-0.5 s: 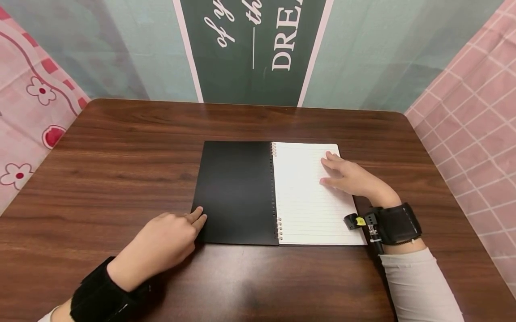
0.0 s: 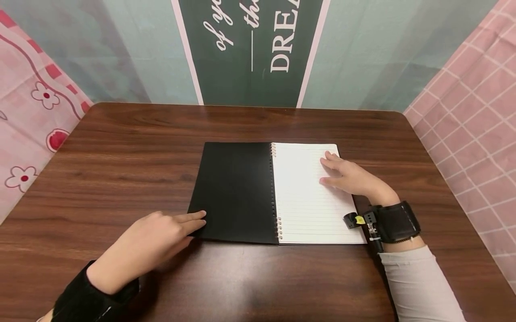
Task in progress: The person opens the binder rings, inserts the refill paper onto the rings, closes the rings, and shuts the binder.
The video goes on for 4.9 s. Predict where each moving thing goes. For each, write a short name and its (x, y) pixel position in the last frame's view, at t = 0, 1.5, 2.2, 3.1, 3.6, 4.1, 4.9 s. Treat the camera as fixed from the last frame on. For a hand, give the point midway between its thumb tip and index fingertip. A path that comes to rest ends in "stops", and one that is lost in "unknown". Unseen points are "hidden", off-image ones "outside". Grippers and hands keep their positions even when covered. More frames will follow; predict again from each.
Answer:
black ring binder notebook: (274, 193) (280, 186) (288, 184) (301, 186) (302, 183) (303, 179) (306, 175)
left hand: (200, 232) (226, 217) (254, 211) (282, 211) (292, 204) (306, 205) (320, 209)

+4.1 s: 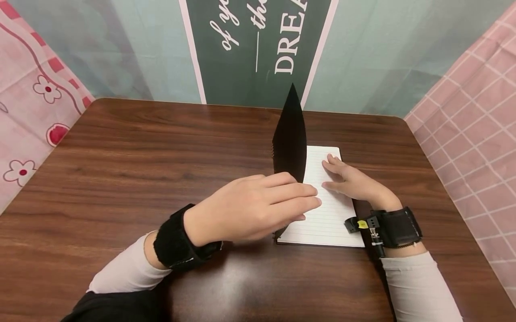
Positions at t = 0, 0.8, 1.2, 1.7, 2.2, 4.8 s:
black ring binder notebook: (306, 181) (309, 177) (310, 173) (311, 173) (314, 175) (319, 181)
left hand: (313, 206) (326, 211) (337, 213) (351, 220) (358, 228) (377, 238)

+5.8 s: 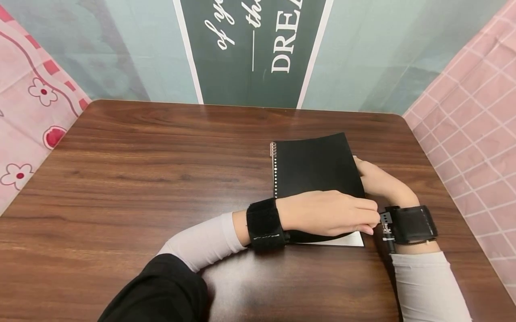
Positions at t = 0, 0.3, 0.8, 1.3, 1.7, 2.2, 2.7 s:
left hand: (376, 236) (378, 236) (377, 236) (376, 242) (374, 246) (373, 250) (371, 254)
right hand: (348, 168) (350, 169) (353, 167) (356, 166) (361, 166) (366, 166) (369, 165)

